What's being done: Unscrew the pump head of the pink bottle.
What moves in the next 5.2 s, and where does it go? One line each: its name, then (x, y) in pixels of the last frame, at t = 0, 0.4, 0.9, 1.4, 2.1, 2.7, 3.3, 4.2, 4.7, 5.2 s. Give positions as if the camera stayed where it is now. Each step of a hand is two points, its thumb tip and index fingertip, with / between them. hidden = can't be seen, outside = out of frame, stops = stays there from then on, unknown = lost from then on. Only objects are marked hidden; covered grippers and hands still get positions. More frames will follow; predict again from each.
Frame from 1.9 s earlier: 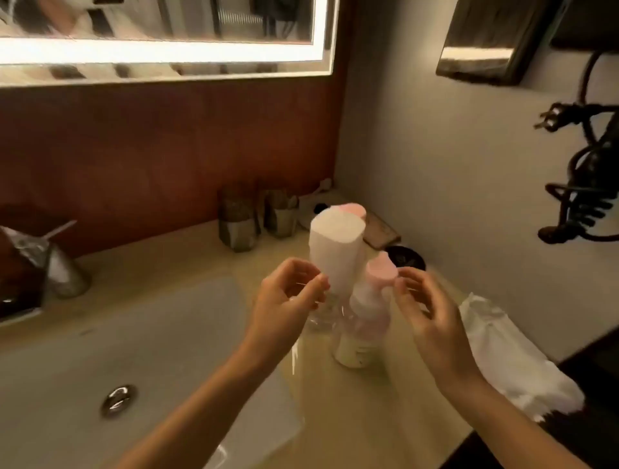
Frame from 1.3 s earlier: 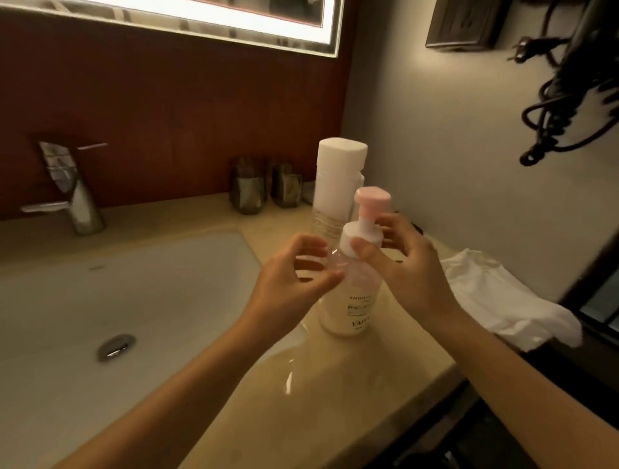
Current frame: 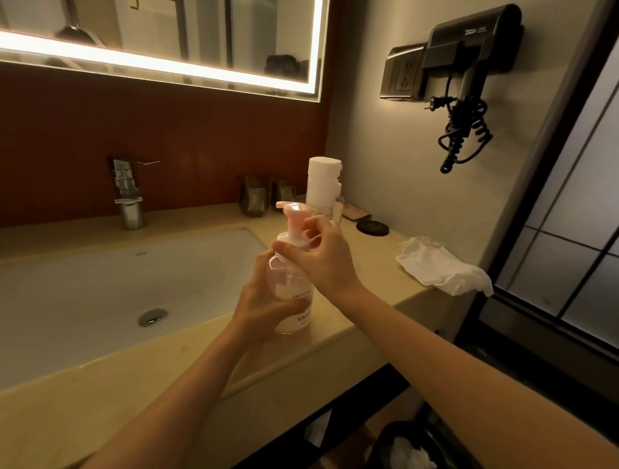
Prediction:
pink pump head with white collar: (295, 234) (294, 234) (292, 233) (292, 233) (289, 235) (289, 235) (287, 234) (286, 234) (287, 234) (281, 238)

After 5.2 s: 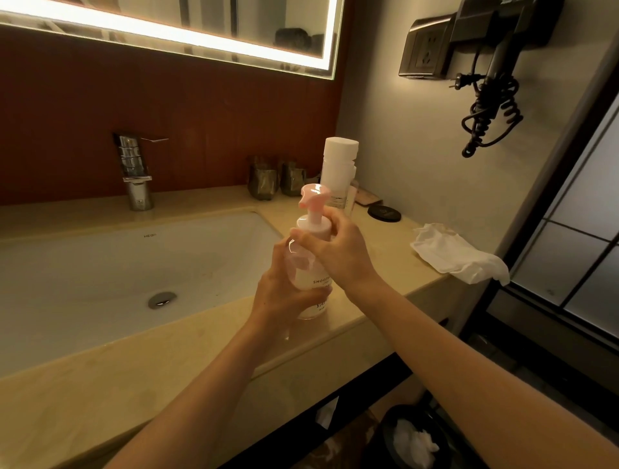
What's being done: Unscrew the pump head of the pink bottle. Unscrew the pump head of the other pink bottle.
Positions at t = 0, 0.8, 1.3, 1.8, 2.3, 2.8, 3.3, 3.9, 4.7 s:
pink translucent bottle: (309, 277) (327, 252) (345, 233) (337, 224) (339, 222) (336, 221) (339, 221) (339, 221) hidden
pink pump head with white collar: (314, 219) (399, 215) (378, 237) stops
pink translucent bottle: hidden (354, 199) (354, 199) (354, 199) (354, 199) (361, 204) (375, 213) (389, 195) (325, 266)
pink pump head with white collar: hidden hidden (354, 169) (354, 169) (354, 169) (360, 171) (379, 177) (391, 148) (327, 213)
left hand: (330, 286)/(299, 237) (348, 269)/(316, 220) (360, 250)/(333, 212) (345, 239)/(321, 199) (349, 236)/(323, 198) (342, 236)/(323, 201) (340, 226)/(302, 198) (340, 220)/(313, 196) (332, 287)/(303, 238)
right hand: (292, 224)/(309, 201) (390, 201)/(386, 220) (366, 227)/(365, 234) (359, 186)/(373, 177) (343, 200)/(339, 168) (350, 200)/(355, 180) (368, 208)/(376, 186) (373, 179)/(388, 155) (310, 252)/(328, 213)

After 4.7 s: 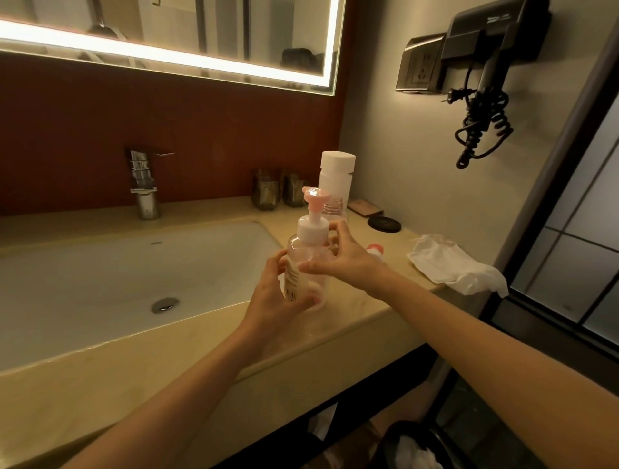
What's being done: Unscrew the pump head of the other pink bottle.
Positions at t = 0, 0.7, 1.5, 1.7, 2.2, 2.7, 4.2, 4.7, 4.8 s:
right hand: (297, 260)/(317, 222) (299, 224)/(306, 209) (297, 225)/(312, 203) (289, 221)/(318, 200) (290, 223)/(320, 200) (293, 222)/(322, 202) (300, 226)/(317, 206) (300, 226)/(322, 200) (294, 224)/(321, 200)

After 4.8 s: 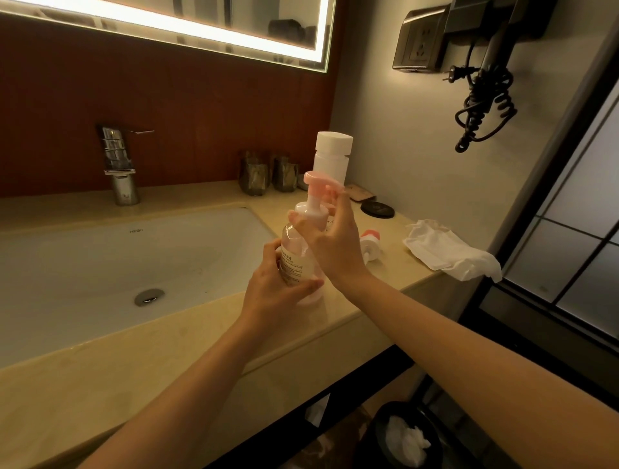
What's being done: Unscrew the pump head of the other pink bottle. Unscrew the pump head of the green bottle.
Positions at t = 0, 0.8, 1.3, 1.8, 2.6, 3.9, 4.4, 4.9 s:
pink translucent bottle: (301, 262) (301, 262) (300, 261) (300, 262) (300, 261) (335, 243) stops
pink pump head with white collar: (313, 206) (311, 206) (308, 205) (313, 206) (311, 206) (395, 244) (391, 241) (398, 250)
left hand: (322, 279)/(292, 239) (322, 278)/(293, 239) (321, 279)/(292, 240) (321, 280)/(292, 240) (320, 279)/(291, 238) (347, 264)/(321, 218) (338, 261)/(309, 214) (298, 221)/(270, 185)
right hand: (293, 210)/(322, 184) (297, 215)/(314, 192) (291, 216)/(308, 192) (291, 217)/(318, 192) (293, 218)/(319, 194) (385, 234)/(390, 241) (398, 220)/(403, 225) (365, 161)/(370, 160)

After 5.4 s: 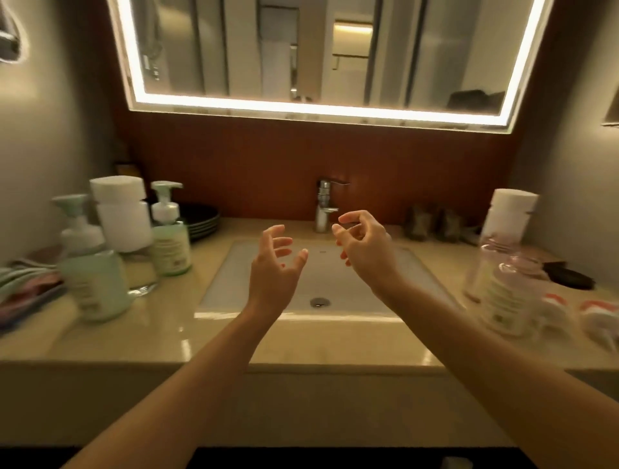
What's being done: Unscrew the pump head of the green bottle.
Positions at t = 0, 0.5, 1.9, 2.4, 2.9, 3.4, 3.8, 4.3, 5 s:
green translucent bottle: (96, 282) (96, 282) (132, 295) stops
green pump head with white collar: (80, 230) (80, 230) (116, 235) stops
left hand: (306, 245)/(284, 222) (156, 254)/(137, 237) (151, 288)/(107, 259) (154, 291)/(108, 260) stops
right hand: (333, 223)/(337, 218) (202, 233)/(209, 230) (95, 244)/(105, 228) (93, 246)/(108, 221) (87, 249)/(104, 224) (86, 246)/(106, 219) (92, 248)/(107, 223) (78, 248)/(113, 219) (94, 248)/(119, 222)

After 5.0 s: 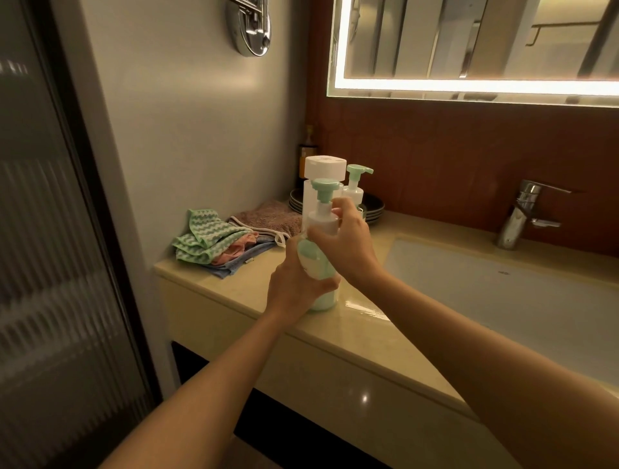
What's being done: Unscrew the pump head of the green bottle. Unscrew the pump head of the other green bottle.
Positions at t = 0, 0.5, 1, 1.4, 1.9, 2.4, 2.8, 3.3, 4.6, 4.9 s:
green translucent bottle: (319, 274) (318, 273) (319, 273) (319, 273) (319, 273) (303, 262) (280, 251) stops
green pump head with white collar: (324, 214) (322, 213) (324, 213) (324, 213) (323, 215) (362, 149) (345, 216) (326, 276) (337, 288) (337, 288)
left hand: (338, 277)/(302, 233) (340, 279)/(301, 233) (341, 280)/(302, 233) (341, 279)/(302, 235) (340, 280)/(303, 235) (325, 274)/(289, 230) (304, 264)/(265, 221) (284, 254)/(257, 233) (342, 227)/(339, 230) (339, 224)/(338, 227)
right hand: (307, 222)/(326, 201) (305, 223)/(325, 195) (307, 221)/(329, 193) (309, 219)/(332, 193) (305, 227)/(324, 200) (350, 151)/(366, 140) (329, 220)/(341, 207) (313, 285)/(325, 273) (362, 199)/(380, 192) (339, 217)/(367, 189)

